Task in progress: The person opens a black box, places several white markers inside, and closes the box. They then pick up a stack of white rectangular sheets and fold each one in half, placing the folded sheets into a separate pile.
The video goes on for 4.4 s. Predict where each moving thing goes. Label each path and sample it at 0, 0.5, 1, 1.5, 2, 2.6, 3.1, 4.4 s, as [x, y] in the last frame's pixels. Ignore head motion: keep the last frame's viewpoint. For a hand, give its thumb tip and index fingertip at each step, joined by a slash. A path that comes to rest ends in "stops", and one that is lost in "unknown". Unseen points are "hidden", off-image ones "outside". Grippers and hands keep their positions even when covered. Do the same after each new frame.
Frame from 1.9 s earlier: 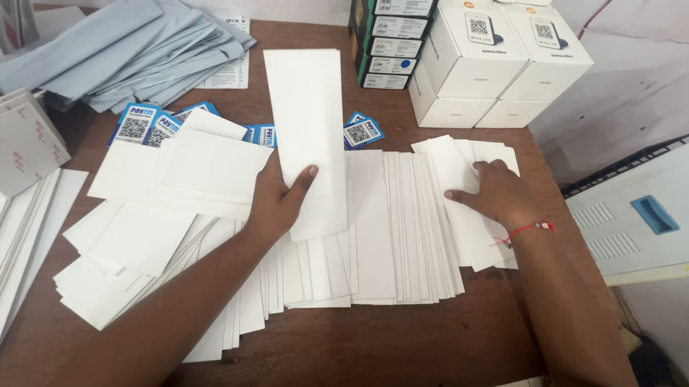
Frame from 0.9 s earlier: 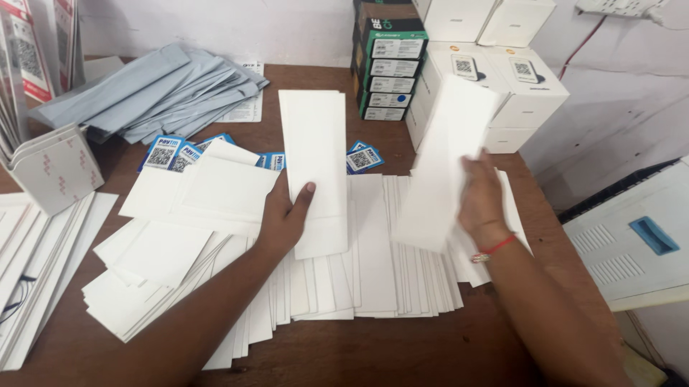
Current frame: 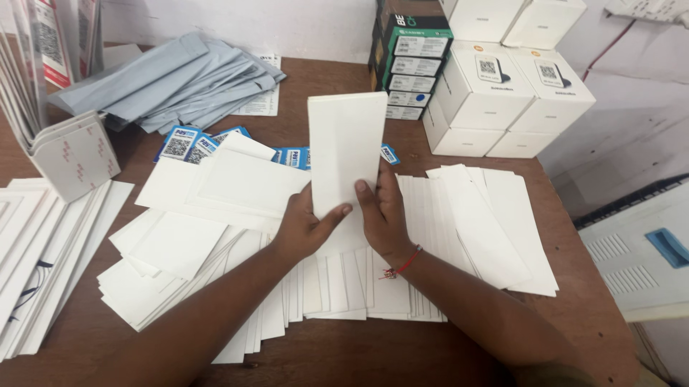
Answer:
stack of white rectangular sheets: [346, 167] [334, 167] [333, 167] [334, 166] [332, 164] [331, 164] [332, 165] [348, 172]
white rectangular sheet: [480, 225] [480, 225] [477, 224] [478, 225] [485, 220] [495, 204] [519, 168] [353, 182]
left hand: [349, 205]/[343, 183] [341, 199]/[334, 180] [343, 197]/[332, 179] [342, 197]/[332, 174] [342, 196]/[332, 177] [341, 193]/[332, 173] [339, 192]/[333, 173] [346, 203]/[333, 179]
right hand: [359, 182]/[364, 148] [450, 195]/[462, 177] [454, 218]/[487, 188] [457, 232]/[484, 189] [471, 237]/[499, 180] [489, 202]/[504, 173] [523, 160]/[513, 149] [356, 189]/[360, 159]

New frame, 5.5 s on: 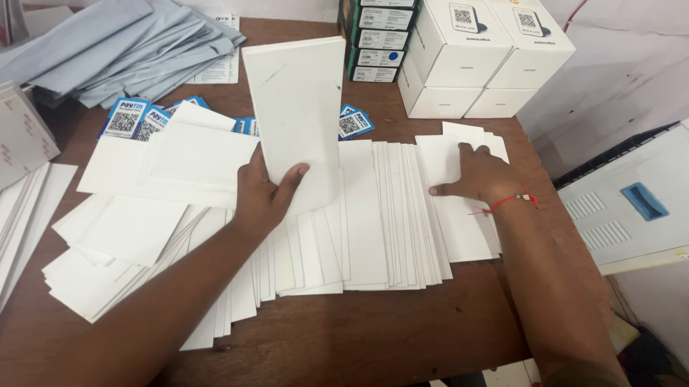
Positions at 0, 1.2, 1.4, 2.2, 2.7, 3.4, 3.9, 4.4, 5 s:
stack of white rectangular sheets: [297, 125] [297, 126] [303, 128] [308, 128] [318, 153] [300, 136] [310, 145] [309, 141] [305, 135]
white rectangular sheet: [452, 198] [460, 113] [363, 123] [304, 132] hidden hidden hidden hidden hidden
white rectangular sheet: hidden hidden hidden [472, 191] [472, 191] [472, 191] [467, 186] [474, 176] [498, 131]
left hand: [303, 165]/[288, 141] [295, 160]/[284, 133] [293, 161]/[284, 134] [315, 184]/[310, 165] [315, 183]/[312, 173] [309, 172]/[306, 164] [313, 177]/[308, 168] [314, 177]/[309, 169] [310, 172]/[306, 163]
right hand: [435, 198]/[470, 149] [470, 121]/[475, 94] [381, 135]/[386, 115] [324, 165]/[315, 145] [332, 173]/[318, 164] [348, 161]/[346, 145] [453, 191]/[494, 163] [464, 175]/[482, 136] [510, 119]/[502, 111]

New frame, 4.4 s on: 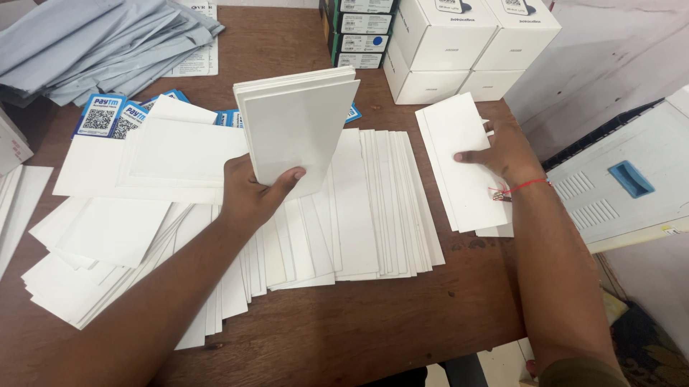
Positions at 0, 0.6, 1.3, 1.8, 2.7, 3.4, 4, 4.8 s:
stack of white rectangular sheets: [295, 133] [290, 127] [290, 128] [295, 126] [278, 118] [276, 116] [283, 116] [291, 123]
white rectangular sheet: [465, 161] [487, 115] [307, 132] [287, 130] hidden hidden hidden hidden
white rectangular sheet: hidden [444, 170] [444, 170] [444, 170] [444, 170] [446, 166] [496, 90] [278, 128]
left hand: [302, 170]/[297, 162] [298, 165]/[293, 156] [283, 177]/[289, 159] [292, 180]/[277, 136] [295, 160]/[280, 144] [294, 161]/[281, 149] [291, 157]/[281, 143] [294, 168]/[287, 150]
right hand: [455, 161]/[473, 120] [499, 102]/[492, 94] [327, 134]/[318, 118] [305, 153]/[304, 123] [365, 140]/[361, 133] [434, 163]/[469, 128] [509, 88]/[505, 80] [316, 147]/[300, 135]

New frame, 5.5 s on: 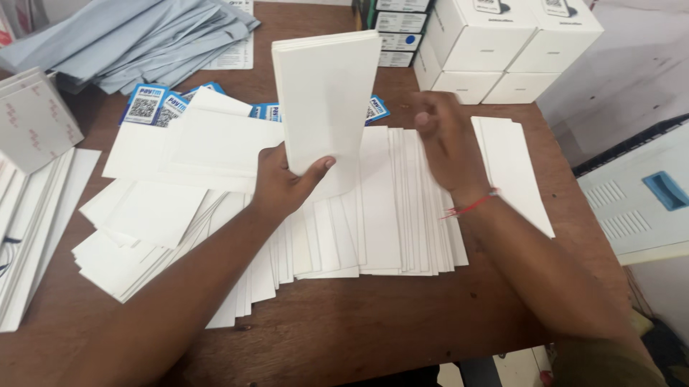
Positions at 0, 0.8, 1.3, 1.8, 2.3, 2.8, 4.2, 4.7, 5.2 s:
stack of white rectangular sheets: [323, 113] [320, 113] [318, 113] [322, 114] [332, 125] [331, 118] stops
white rectangular sheet: [512, 177] [518, 178] [520, 169] [481, 109] [341, 123] [311, 118] hidden hidden hidden
white rectangular sheet: hidden hidden [490, 185] [490, 185] [490, 185] [490, 185] [490, 185] [499, 190] [538, 99]
left hand: [331, 158]/[325, 145] [331, 159]/[323, 147] [331, 158]/[323, 147] [330, 172]/[320, 147] [338, 180]/[327, 153] [326, 159]/[321, 149] [317, 156]/[303, 136] stops
right hand: [420, 120]/[419, 102] [499, 162]/[545, 120] [525, 136]/[539, 133] [521, 93]/[515, 74] [371, 114]/[382, 88] [339, 137]/[341, 107] [450, 98]/[456, 85] [479, 183]/[511, 143] [574, 87]/[564, 68]

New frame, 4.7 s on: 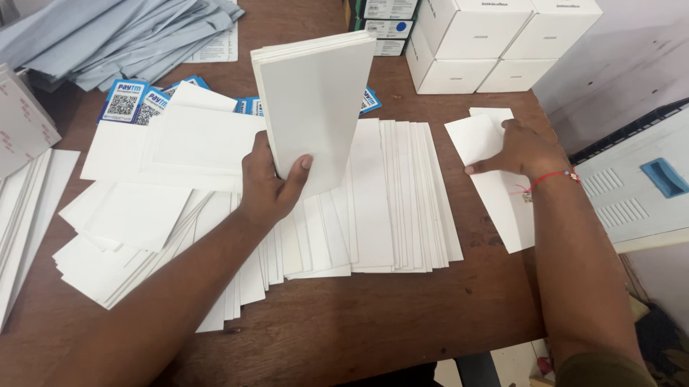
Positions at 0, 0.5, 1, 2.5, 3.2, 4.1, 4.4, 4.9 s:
white rectangular sheet: [494, 183] [537, 92] [342, 120] hidden hidden hidden hidden hidden
white rectangular sheet: hidden [505, 181] [505, 181] [505, 181] [505, 181] [515, 175] [504, 166] [549, 103]
left hand: [305, 154]/[291, 135] [304, 153]/[291, 131] [304, 183]/[296, 133] [317, 159]/[302, 141] [322, 159]/[296, 132] [320, 154]/[296, 128] [319, 155]/[295, 130] [313, 154]/[296, 130]
right hand: [474, 175]/[507, 133] [574, 77]/[563, 56] [380, 105]/[382, 78] [288, 147]/[339, 16] [253, 138]/[277, 28] [494, 168]/[532, 131] [498, 148]/[513, 136] [582, 89]/[584, 62]

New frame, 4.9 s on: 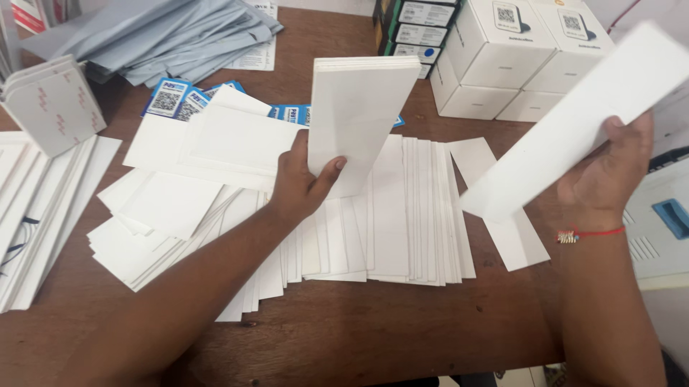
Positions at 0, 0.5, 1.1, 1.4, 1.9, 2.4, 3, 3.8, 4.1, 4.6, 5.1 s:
stack of white rectangular sheets: [355, 123] [349, 123] [354, 119] [341, 110] [350, 121] [329, 132] [335, 127] [344, 115] [356, 116] [360, 122] [353, 121]
white rectangular sheet: [571, 127] [387, 124] [356, 122] hidden hidden hidden hidden hidden hidden hidden hidden
white rectangular sheet: [498, 204] [498, 204] [498, 204] [498, 204] [495, 199] [489, 196] [521, 165] [368, 104] [354, 119] hidden hidden
right hand: [604, 116]/[607, 92] [405, 121]/[417, 90] [359, 139]/[400, 90] [408, 139]/[401, 116] [481, 193]/[504, 160] [469, 199]/[504, 166] [529, 148]/[528, 136] [380, 128]/[392, 92] [360, 149]/[373, 109] [351, 163]/[360, 126] [345, 167]/[358, 128]

